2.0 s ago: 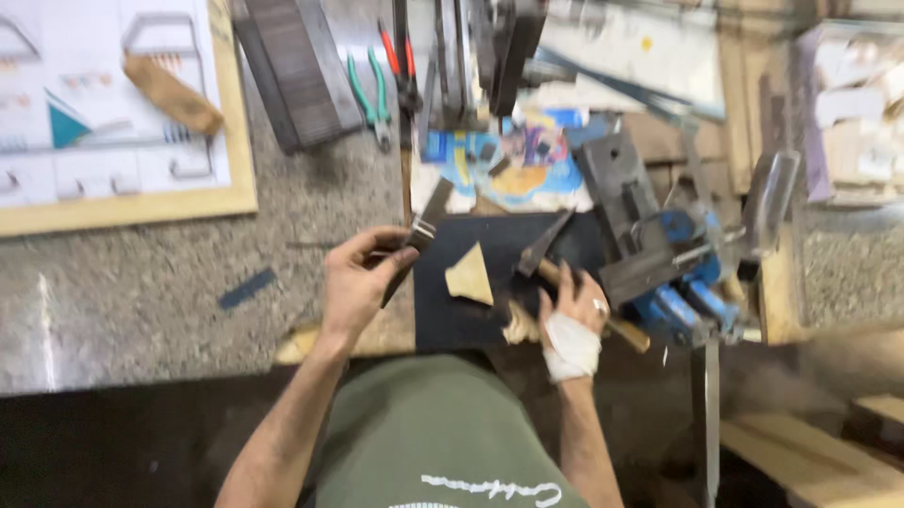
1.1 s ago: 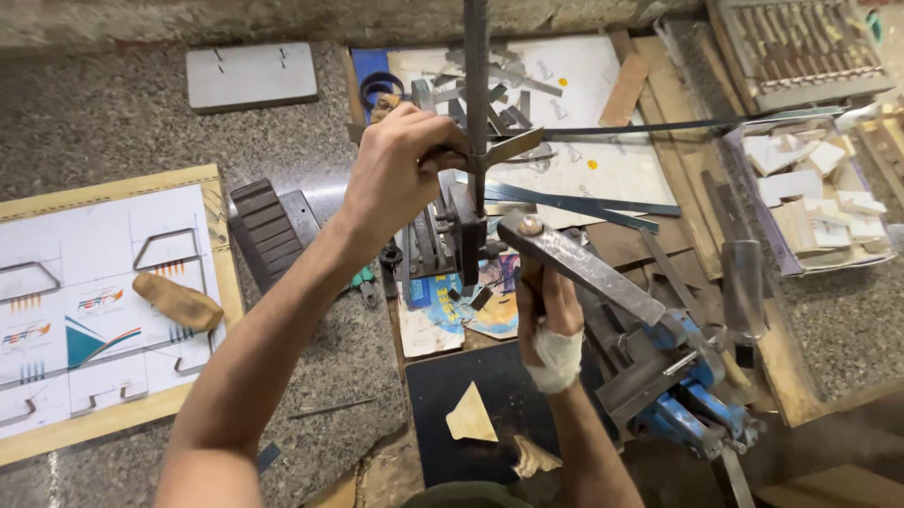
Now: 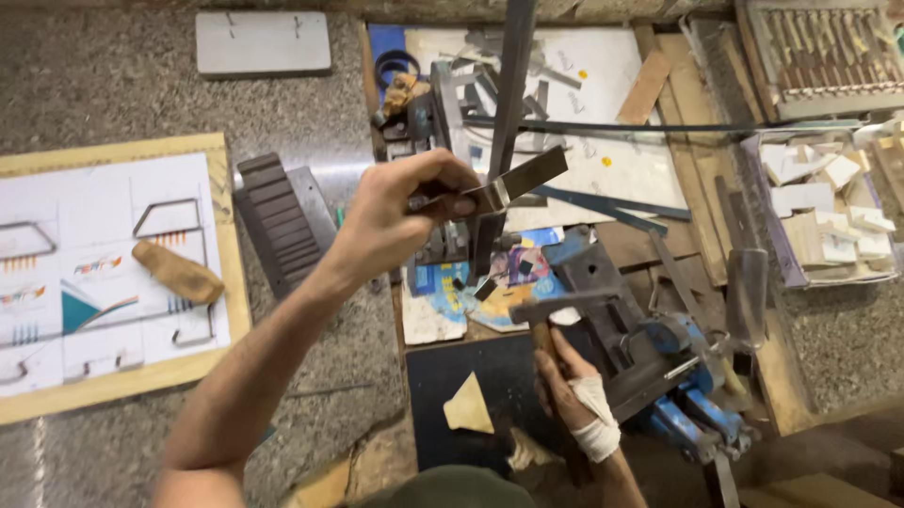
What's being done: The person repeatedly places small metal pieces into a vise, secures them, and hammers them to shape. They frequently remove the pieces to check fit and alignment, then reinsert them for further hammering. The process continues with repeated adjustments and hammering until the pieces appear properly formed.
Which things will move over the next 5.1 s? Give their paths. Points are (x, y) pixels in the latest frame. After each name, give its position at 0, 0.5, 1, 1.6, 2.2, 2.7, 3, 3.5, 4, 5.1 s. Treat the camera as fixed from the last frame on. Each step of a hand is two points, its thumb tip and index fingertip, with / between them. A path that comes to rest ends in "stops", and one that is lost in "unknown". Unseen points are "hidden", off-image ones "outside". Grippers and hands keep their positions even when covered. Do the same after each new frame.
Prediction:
bent steel strip: (492, 196) (429, 320) (443, 384) (464, 408) (482, 426) (497, 410) (469, 363) (591, 284) hidden hidden
wooden-handled hammer: (554, 370) (570, 396) stops
angular wooden template block with one white face: (469, 406) (465, 373) (495, 371) (512, 374) (525, 386) (532, 382) (477, 379) (469, 382) stops
long steel lever of the blue bending vise: (726, 485) (726, 485) (726, 485) (726, 485) (726, 485) (726, 485) (726, 485) (700, 476) outside (693, 503)
left hand: (453, 204)/(476, 184) (428, 350)/(424, 299) (429, 421)/(424, 360) (452, 448)/(454, 402) (449, 474)/(473, 423) (460, 486)/(485, 413) (473, 401)/(453, 349) (574, 315)/(582, 293) (575, 275)/(590, 264) (564, 270)/(582, 264)
right hand: (540, 358)/(548, 325) (450, 394)/(491, 360) (506, 417)/(521, 364) (517, 423)/(533, 378) (534, 435)/(556, 389) (544, 434)/(561, 389) (484, 393)/(491, 364) outside outside outside

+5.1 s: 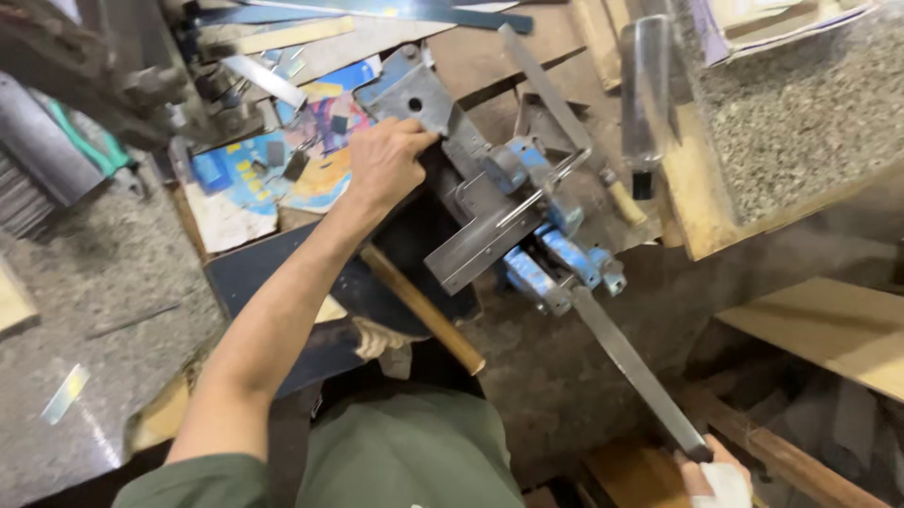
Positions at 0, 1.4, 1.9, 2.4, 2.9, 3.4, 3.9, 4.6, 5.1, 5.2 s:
bent steel strip: hidden (129, 354) (86, 355) (75, 374) (90, 380) (107, 375) (126, 376) (184, 402) (325, 351) (331, 350)
angular wooden template block with one white face: (328, 309) (350, 301) (268, 308) (239, 306) (258, 309) (272, 311) (264, 323) (250, 349) (340, 317) (346, 321)
left hand: (415, 152)/(435, 138) (138, 374)/(86, 309) (120, 421)/(89, 335) (110, 424)/(50, 368) (127, 432)/(49, 379) (133, 431)/(69, 378) (136, 420)/(115, 373) (185, 445)/(161, 363) (330, 351)/(316, 304) (332, 352)/(315, 305)
right hand: (680, 448)/(693, 438) (331, 329)/(362, 298) (252, 352)/(262, 291) (216, 366)/(236, 308) (234, 371)/(263, 319) (245, 370)/(277, 318) (233, 382)/(266, 336) (224, 396)/(217, 335) (361, 342)/(339, 302) (363, 337)/(334, 300)

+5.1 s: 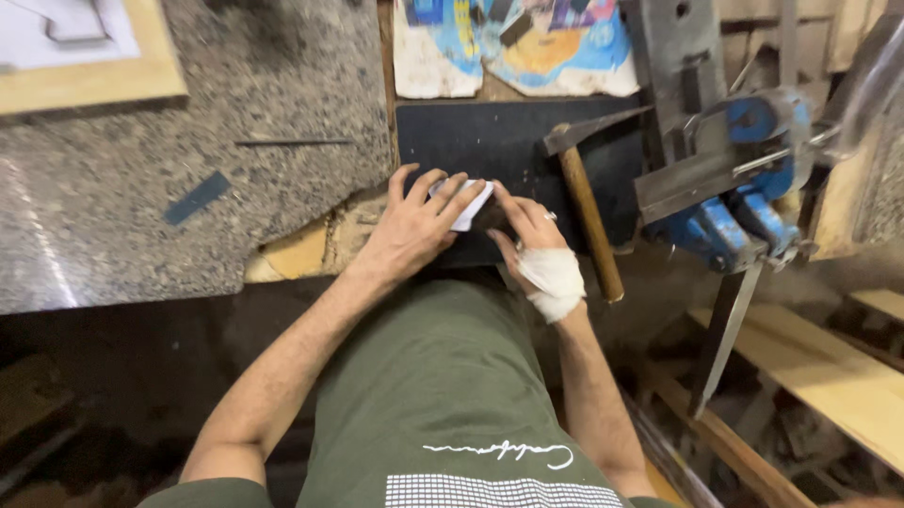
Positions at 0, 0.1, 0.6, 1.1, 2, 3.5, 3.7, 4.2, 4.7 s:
bent steel strip: (460, 231) (460, 232) (444, 237) (398, 268) (365, 219) (414, 198) (419, 205) (426, 211) (456, 216)
angular wooden template block with one white face: (469, 202) (468, 207) (449, 205) (416, 239) (388, 234) (456, 225) (460, 230) (471, 231) (509, 241)
left hand: (456, 233)/(481, 177) (452, 235)/(473, 179) (420, 230)/(426, 182) (409, 273)/(376, 253) (369, 238)/(359, 223) (416, 244)/(404, 205) (422, 247)/(411, 202) (423, 251)/(417, 196) (454, 260)/(450, 202)
right hand: (495, 234)/(498, 184) (488, 229)/(483, 181) (466, 232)/(460, 180) (446, 267)/(429, 228) (394, 254)/(397, 208) (477, 234)/(495, 186) (484, 244)/(496, 195) (490, 247)/(510, 198) (534, 261)/(562, 208)

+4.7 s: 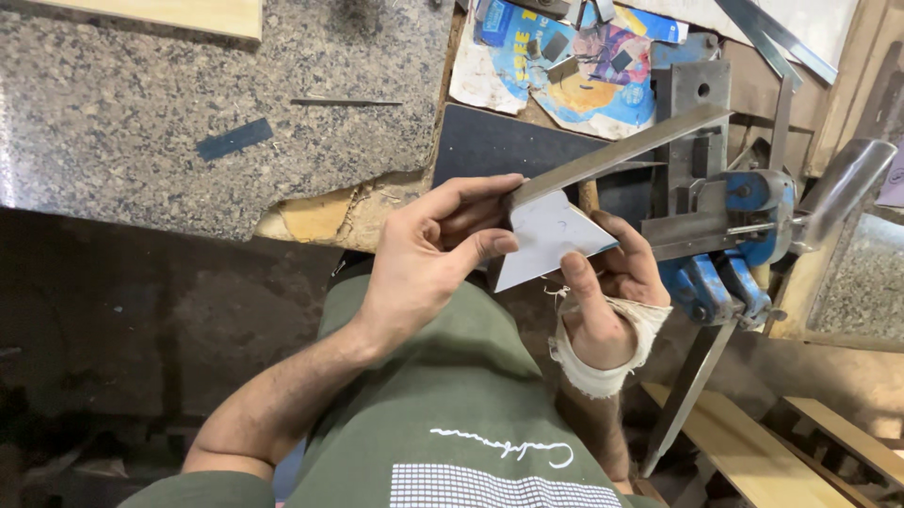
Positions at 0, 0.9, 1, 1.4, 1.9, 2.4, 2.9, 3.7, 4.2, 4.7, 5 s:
bent steel strip: (517, 198) (539, 200) (541, 201) (556, 181) (551, 205) (556, 245) (558, 294) (499, 219) (656, 183) (698, 126) (694, 128)
angular wooden template block with one white face: (548, 237) (565, 247) (564, 247) (573, 232) (589, 227) (597, 279) (601, 305) (522, 226) (530, 198) stops
long steel lever of the blue bending vise: (686, 395) (686, 395) (686, 395) (686, 395) (686, 395) (686, 395) (686, 395) (686, 395) (686, 395) (684, 408) (663, 393)
left hand: (506, 237)/(512, 185) (534, 230)/(549, 172) (534, 231)/(549, 173) (529, 232)/(547, 185) (509, 235)/(544, 208) (529, 257)/(579, 253) (552, 329)/(591, 318) (457, 246)/(498, 240) (635, 170)/(675, 169) (665, 128)/(700, 120) (664, 129)/(697, 123)
right hand: (570, 256)/(600, 217) (590, 266)/(626, 227) (589, 266)/(623, 228) (593, 249)/(649, 211) (551, 252)/(629, 180) (577, 315)/(602, 232) (619, 348)/(585, 274) (528, 267)/(501, 204) (673, 408)/(709, 412) (635, 439)/(643, 446) (628, 438)/(633, 444)

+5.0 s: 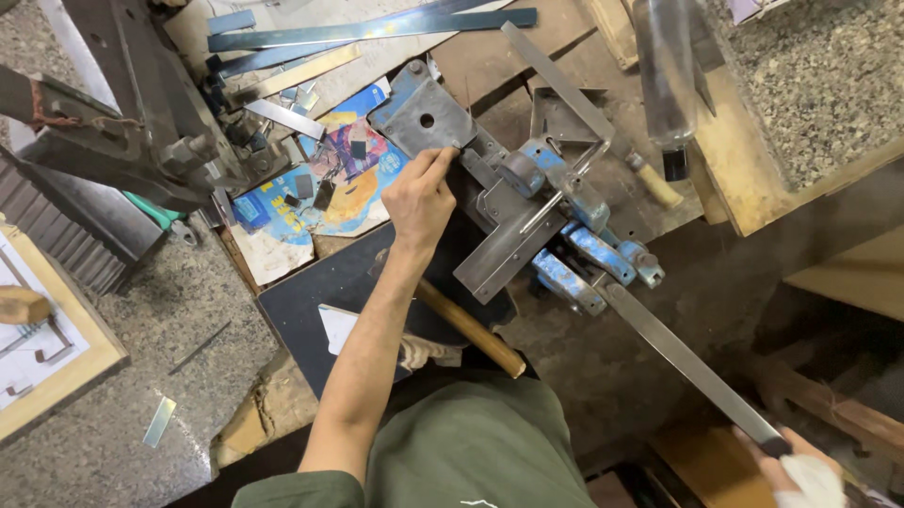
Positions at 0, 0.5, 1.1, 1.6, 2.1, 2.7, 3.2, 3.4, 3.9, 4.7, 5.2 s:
bent steel strip: (460, 150) (462, 146) hidden hidden (464, 140) (380, 283) (305, 349) (252, 351) (249, 371) (223, 417) (325, 332)
angular wooden template block with one white face: (340, 329) (340, 329) (340, 329) (340, 329) (340, 329) (340, 329) (340, 329) (346, 326) (341, 349) (309, 387) (366, 317)
long steel lever of the blue bending vise: (692, 367) (684, 366) (687, 368) (685, 378) (673, 364) (678, 393) stops
left hand: (437, 170)/(453, 148) (444, 165)/(454, 144) (441, 159)/(458, 133) (444, 168)/(457, 148) (449, 161)/(458, 145) (386, 289)/(408, 286) (301, 362)/(310, 342) (244, 359)/(249, 338) (241, 392)/(255, 365) (223, 462)/(240, 407) (324, 361)/(321, 332)
right hand: (716, 418)/(735, 418) (720, 423)/(738, 433) (720, 429)/(735, 427) (713, 434)/(724, 422) (708, 433)/(717, 414) (537, 342)/(543, 310) (330, 371)/(323, 354) (349, 337)/(351, 295) (343, 383)/(355, 302) (299, 436)/(318, 359) (393, 337)/(397, 297)

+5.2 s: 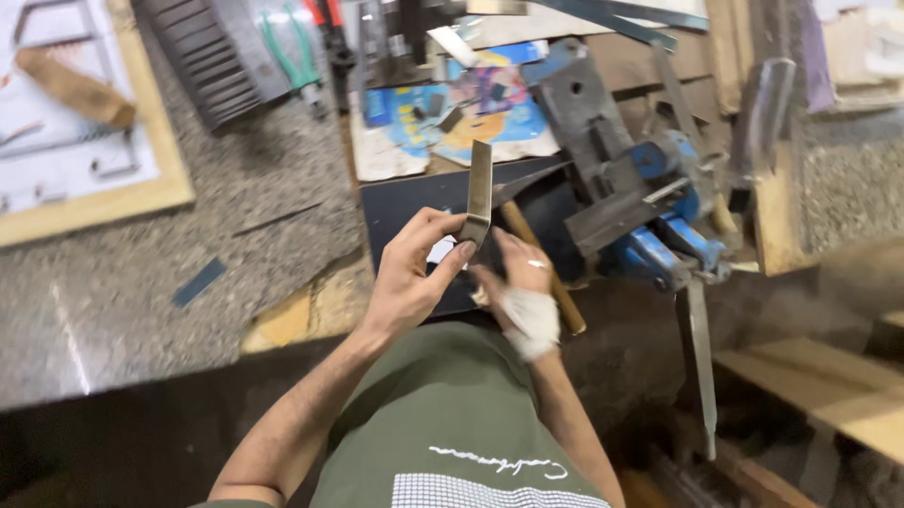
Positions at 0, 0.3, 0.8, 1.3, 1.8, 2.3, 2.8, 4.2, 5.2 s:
bent steel strip: (476, 223) (571, 146) (578, 109) (577, 104) (577, 113) (571, 105) (587, 117) (396, 286) (420, 292)
angular wooden template block with one white face: (445, 254) (445, 254) (445, 254) (445, 254) (445, 254) (445, 254) (445, 254) (479, 282) (499, 306)
long steel lever of the blue bending vise: (699, 364) (689, 328) (680, 361) (667, 352) (666, 357) (672, 349) (710, 365) stops
left hand: (467, 250)/(470, 224) (550, 171)/(555, 148) (557, 118)/(575, 104) (557, 121)/(571, 108) (548, 127)/(570, 116) (551, 109)/(571, 106) (553, 128)/(568, 116) (386, 322)/(387, 270) (408, 332)/(416, 280)
right hand: (475, 270)/(496, 230) (668, 360)/(716, 340) (720, 425)/(731, 422) (696, 414)/(718, 403) (693, 421)/(708, 411) (704, 419)/(720, 412) (643, 317)/(655, 302) (488, 302)/(524, 252) (501, 332)/(550, 281)

